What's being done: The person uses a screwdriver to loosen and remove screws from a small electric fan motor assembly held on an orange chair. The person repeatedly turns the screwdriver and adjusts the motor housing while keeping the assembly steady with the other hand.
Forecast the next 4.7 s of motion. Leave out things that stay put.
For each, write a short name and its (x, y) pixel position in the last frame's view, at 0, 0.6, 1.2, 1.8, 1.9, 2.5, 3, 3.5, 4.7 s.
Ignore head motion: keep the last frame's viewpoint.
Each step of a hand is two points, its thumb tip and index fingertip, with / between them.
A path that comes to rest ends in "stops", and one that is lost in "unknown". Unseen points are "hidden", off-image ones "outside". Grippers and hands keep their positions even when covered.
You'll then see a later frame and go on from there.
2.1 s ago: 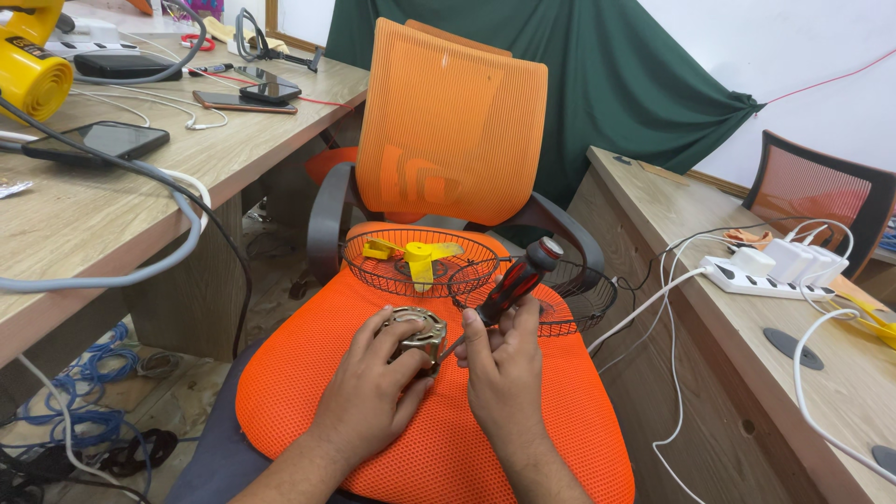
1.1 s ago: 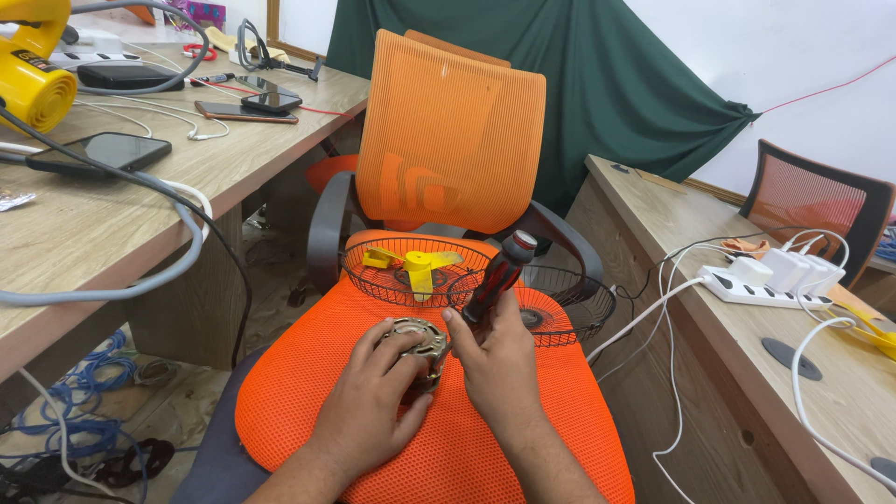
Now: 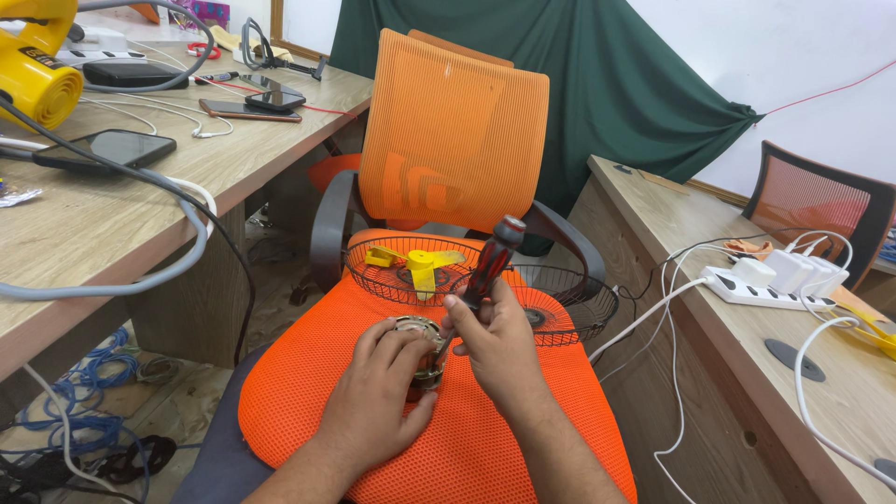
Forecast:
red and black screwdriver: (483, 277) (493, 279) (502, 289) (503, 290) (496, 283) (502, 289) (506, 290) (488, 282) (493, 286)
left hand: (432, 397)/(427, 342) (427, 398)/(426, 346) (435, 403)/(426, 340) (436, 401)/(424, 344) (419, 395)/(422, 342) (446, 417)/(423, 345) (439, 406)/(425, 342) (430, 398)/(421, 344) (422, 395)/(423, 345)
right hand: (452, 300)/(458, 290) (457, 296)/(463, 294) (464, 300)/(469, 291) (475, 304)/(477, 289) (479, 316)/(473, 286) (464, 308)/(473, 299) (467, 314)/(477, 300) (460, 316)/(475, 298) (451, 319)/(458, 305)

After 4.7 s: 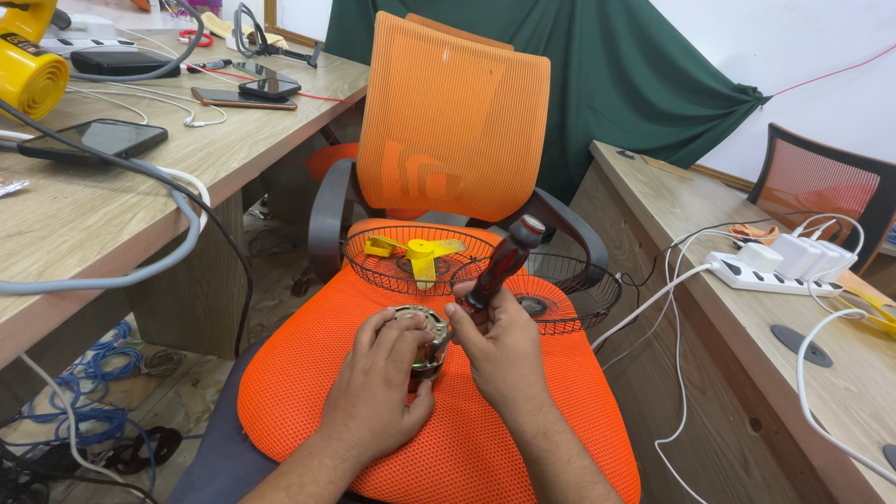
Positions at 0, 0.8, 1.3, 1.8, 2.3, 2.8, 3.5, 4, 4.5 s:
red and black screwdriver: (494, 274) (460, 268) (479, 267) (506, 279) (481, 270) (506, 277) (490, 265) (514, 283) (530, 290)
right hand: (452, 308)/(459, 294) (437, 322)/(450, 300) (443, 321)/(455, 313) (453, 317)/(469, 314) (443, 321)/(457, 305) (460, 315)/(472, 306) (449, 323)/(469, 313) (451, 324)/(478, 314) (485, 301)/(490, 307)

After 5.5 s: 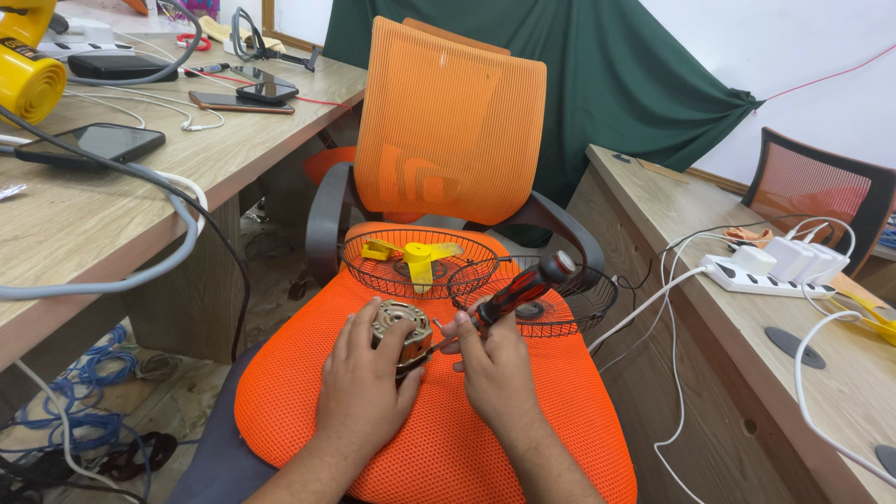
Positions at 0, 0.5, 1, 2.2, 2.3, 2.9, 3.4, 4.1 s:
red and black screwdriver: (508, 298) (511, 292) (511, 290) (492, 291) (492, 290) (485, 286) (485, 293) (497, 299)
left hand: (418, 373)/(407, 316) (425, 382)/(412, 322) (404, 382)/(396, 319) (433, 390)/(407, 327) (434, 397)/(407, 326) (412, 392)/(404, 325) stops
right hand: (461, 315)/(466, 318) (466, 312)/(472, 316) (467, 311)/(473, 316) (451, 329)/(466, 314) (450, 330)/(464, 315) (440, 332)/(455, 323) (442, 334)/(456, 326) (449, 338)/(465, 320)

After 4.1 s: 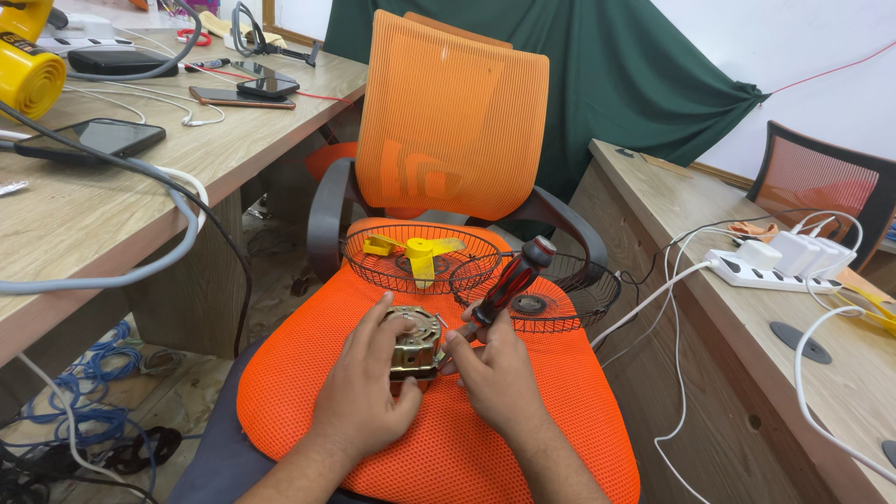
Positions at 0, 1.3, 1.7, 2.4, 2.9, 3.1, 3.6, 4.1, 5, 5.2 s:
red and black screwdriver: (500, 294) (505, 288) (500, 284) (491, 280) (489, 281) (493, 279) (487, 279) (493, 284) (476, 280) (480, 276)
left hand: (409, 385)/(405, 319) (427, 385)/(405, 318) (421, 381)/(402, 315) (418, 379)/(407, 318) (422, 378)/(405, 327) stops
right hand: (451, 333)/(467, 316) (453, 324)/(468, 308) (449, 323)/(462, 305) (441, 324)/(462, 303) (439, 324)/(457, 303) (446, 326)/(463, 301) (436, 329)/(456, 300) (439, 325)/(465, 306) (427, 344)/(453, 294) (429, 340)/(458, 289)

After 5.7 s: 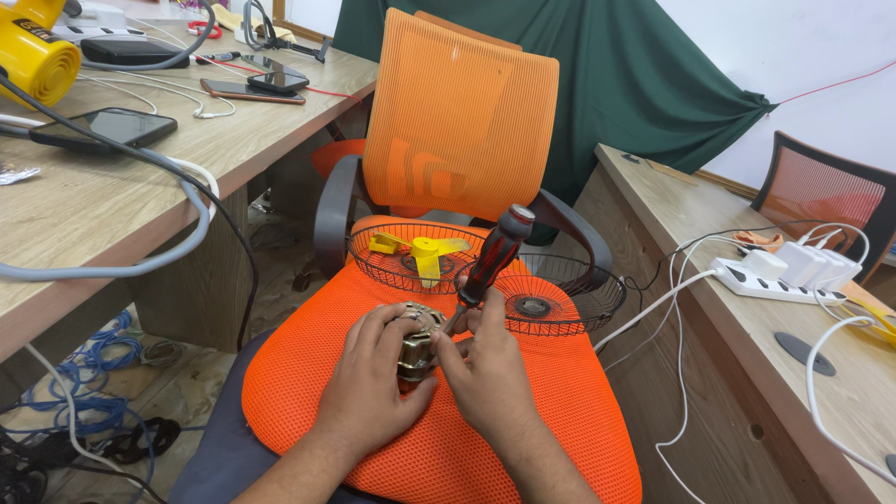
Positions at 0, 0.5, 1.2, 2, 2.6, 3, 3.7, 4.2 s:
right hand: (437, 334)/(473, 292) (433, 334)/(475, 281) (428, 346)/(441, 322) (431, 343)/(438, 336) (428, 342)/(441, 341) (434, 341)/(446, 343) (438, 338)/(447, 340) (434, 333)/(446, 329)

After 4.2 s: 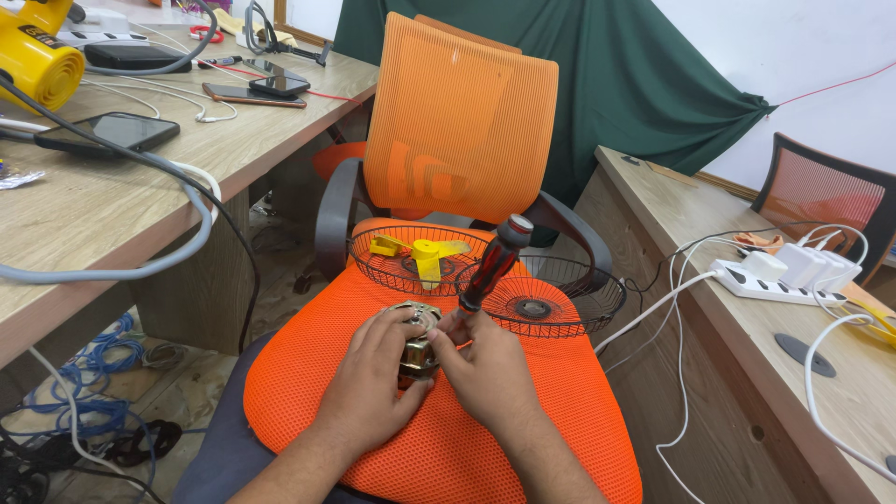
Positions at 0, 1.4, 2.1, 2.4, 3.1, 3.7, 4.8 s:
right hand: (434, 335)/(446, 331) (450, 324)/(450, 317) (447, 329)/(452, 324) (449, 325)/(452, 320) (448, 320)/(452, 311) (441, 321)/(469, 301) (460, 305)/(463, 281)

